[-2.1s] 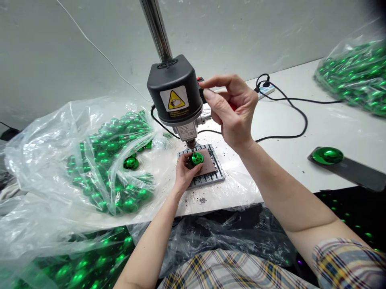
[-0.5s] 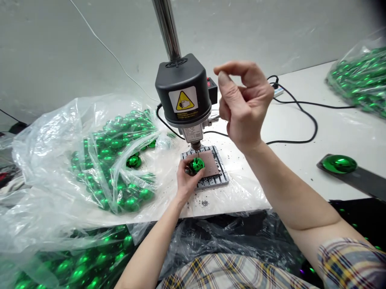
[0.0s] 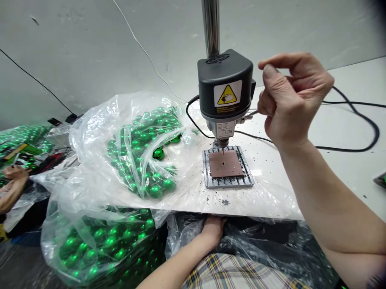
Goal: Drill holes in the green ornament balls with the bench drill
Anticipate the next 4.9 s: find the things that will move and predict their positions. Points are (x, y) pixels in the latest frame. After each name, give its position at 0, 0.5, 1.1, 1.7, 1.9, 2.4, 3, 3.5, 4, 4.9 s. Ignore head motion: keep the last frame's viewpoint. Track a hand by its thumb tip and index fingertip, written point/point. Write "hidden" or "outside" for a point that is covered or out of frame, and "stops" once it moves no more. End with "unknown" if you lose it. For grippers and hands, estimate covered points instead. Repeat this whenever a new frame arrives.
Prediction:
drill feed lever with red grip: (259, 110) (260, 110) (262, 106) (271, 97) (276, 96) (281, 95) (281, 105) (276, 116) (273, 122) (262, 111)
shiny green ornament ball: (159, 153) (159, 149) (159, 144) (214, 157) (220, 156) (221, 155) (226, 157) (227, 158) (227, 158) (237, 235)
left hand: (224, 223)/(226, 217) (172, 151)/(173, 151) (168, 147)/(160, 139) (218, 162)/(210, 151) (222, 162)/(216, 150) (223, 162)/(216, 150) (231, 165)/(222, 152) (231, 165)/(223, 153) (231, 165)/(223, 153) (242, 244)/(242, 224)
right hand: (262, 76)/(262, 69) (262, 77)/(260, 69) (266, 75)/(262, 70) (272, 68)/(258, 70) (272, 70)/(256, 69) (268, 72)/(255, 68) (270, 85)/(259, 83) (268, 108)/(267, 103) (262, 122)/(269, 115) (263, 75)/(263, 72)

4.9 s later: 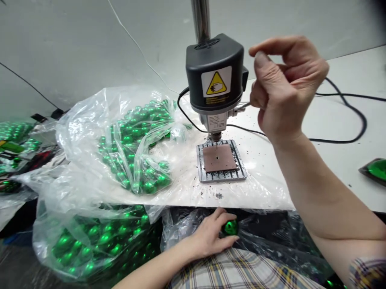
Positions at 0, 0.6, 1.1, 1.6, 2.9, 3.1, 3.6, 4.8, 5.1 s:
drill feed lever with red grip: (252, 102) (248, 104) (248, 101) (251, 98) (268, 90) (267, 90) (255, 91) (256, 119) (254, 121)
shiny green ornament ball: (230, 228) (214, 215) hidden hidden hidden hidden hidden hidden hidden
shiny green ornament ball: hidden hidden (167, 134) (164, 136) (213, 151) (214, 152) (216, 153) stops
left hand: (234, 236)/(234, 217) (227, 242)/(221, 219) (167, 139)/(167, 133) (171, 141)/(168, 133) (217, 152)/(209, 144) (219, 153)/(211, 145) (223, 156)/(214, 147) stops
right hand: (253, 61)/(253, 58) (246, 67)/(249, 60) (248, 68)/(248, 59) (250, 70)/(250, 57) (256, 53)/(240, 65) (253, 54)/(240, 65) (242, 40)/(237, 46) (251, 128)/(258, 121) (248, 134)/(251, 129)

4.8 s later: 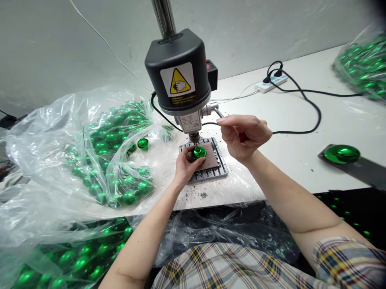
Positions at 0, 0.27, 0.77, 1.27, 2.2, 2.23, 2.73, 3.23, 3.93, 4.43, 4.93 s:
drill feed lever with red grip: (223, 120) (222, 121) (221, 99) (211, 101) (212, 98) (213, 97) (214, 97) (216, 97) (222, 93) (225, 91) (225, 91)
shiny green ornament ball: (200, 153) (199, 153) (216, 208) hidden hidden hidden hidden hidden hidden hidden hidden
shiny green ornament ball: (143, 144) (143, 144) (143, 144) (143, 144) (145, 148) (145, 149) (146, 145) (147, 141) (184, 155) (193, 152) (200, 154)
left hand: (205, 157)/(197, 148) (205, 158)/(197, 149) (218, 212)/(216, 194) (206, 247)/(213, 228) (149, 153)/(147, 145) (148, 154)/(146, 145) (148, 144)/(148, 142) (156, 139)/(155, 135) (185, 153)/(178, 148) (199, 152)/(188, 148) (205, 159)/(197, 148)
right hand: (221, 129)/(223, 122) (220, 135)/(219, 131) (208, 44)/(207, 44) (197, 50)/(205, 45) (203, 53)/(204, 45) (205, 51)/(204, 45) (210, 48)/(205, 47) (207, 49)/(202, 47) (212, 32)/(204, 47) (206, 36)/(204, 44) (207, 38)/(205, 45)

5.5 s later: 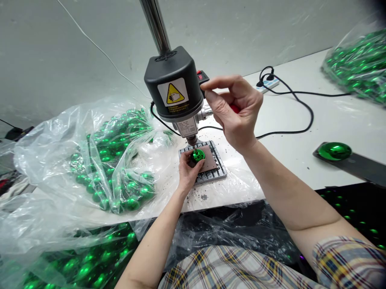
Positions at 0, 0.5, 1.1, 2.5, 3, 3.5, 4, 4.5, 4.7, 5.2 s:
drill feed lever with red grip: (222, 112) (221, 119) (216, 126) (204, 108) (203, 105) (204, 102) (209, 103) (216, 97) stops
shiny green ornament ball: hidden hidden hidden hidden hidden (148, 140) (175, 171) (190, 156) (193, 156) (198, 157)
left hand: (204, 160)/(194, 152) (204, 160)/(194, 152) (204, 160)/(194, 153) (215, 222)/(210, 211) (153, 143)/(153, 143) (155, 141)/(154, 140) (173, 170)/(169, 159) (194, 157)/(186, 151) (198, 160)/(190, 150) (205, 161)/(197, 150)
right hand: (207, 95)/(202, 92) (211, 113)/(210, 109) (211, 133)/(211, 128) (185, 68)/(193, 64) (189, 68)/(192, 63) (197, 72)/(191, 64) (192, 62)/(194, 65) (195, 58)/(193, 63) (196, 57)/(193, 63) (193, 60)/(193, 64)

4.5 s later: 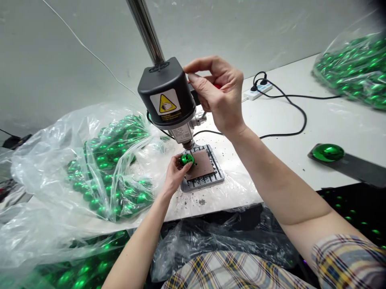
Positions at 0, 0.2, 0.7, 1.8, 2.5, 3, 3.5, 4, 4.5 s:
drill feed lever with red grip: (207, 105) (208, 104) (208, 106) (212, 120) (208, 134) (206, 108) (204, 111) (198, 113) (198, 111)
shiny green ornament ball: (187, 161) (190, 161) (195, 161) (196, 161) (196, 161) (200, 208) hidden hidden hidden
left hand: (192, 162)/(184, 156) (195, 165)/(187, 155) (202, 166)/(195, 154) (202, 166)/(193, 154) (202, 167)/(193, 154) (209, 215)/(200, 200) (215, 229)/(211, 214) (155, 150)/(155, 147) unknown
right hand: (185, 71)/(184, 75) (187, 70)/(184, 75) (184, 72)/(184, 75) (199, 104)/(196, 101) (205, 142)/(203, 140) (191, 68)/(191, 60) (191, 75)/(186, 74) (178, 77)/(184, 75) (182, 79)/(182, 74)

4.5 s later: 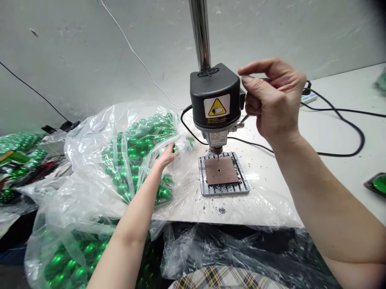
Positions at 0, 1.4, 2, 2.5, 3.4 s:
drill feed lever with red grip: (249, 115) (254, 111) (255, 109) (265, 113) (261, 134)
shiny green ornament ball: hidden (210, 166) (218, 165) stops
right hand: (237, 82)/(241, 77) (238, 71)/(240, 74) (236, 72)/(237, 73) (251, 84)/(248, 86) (250, 140)/(252, 137)

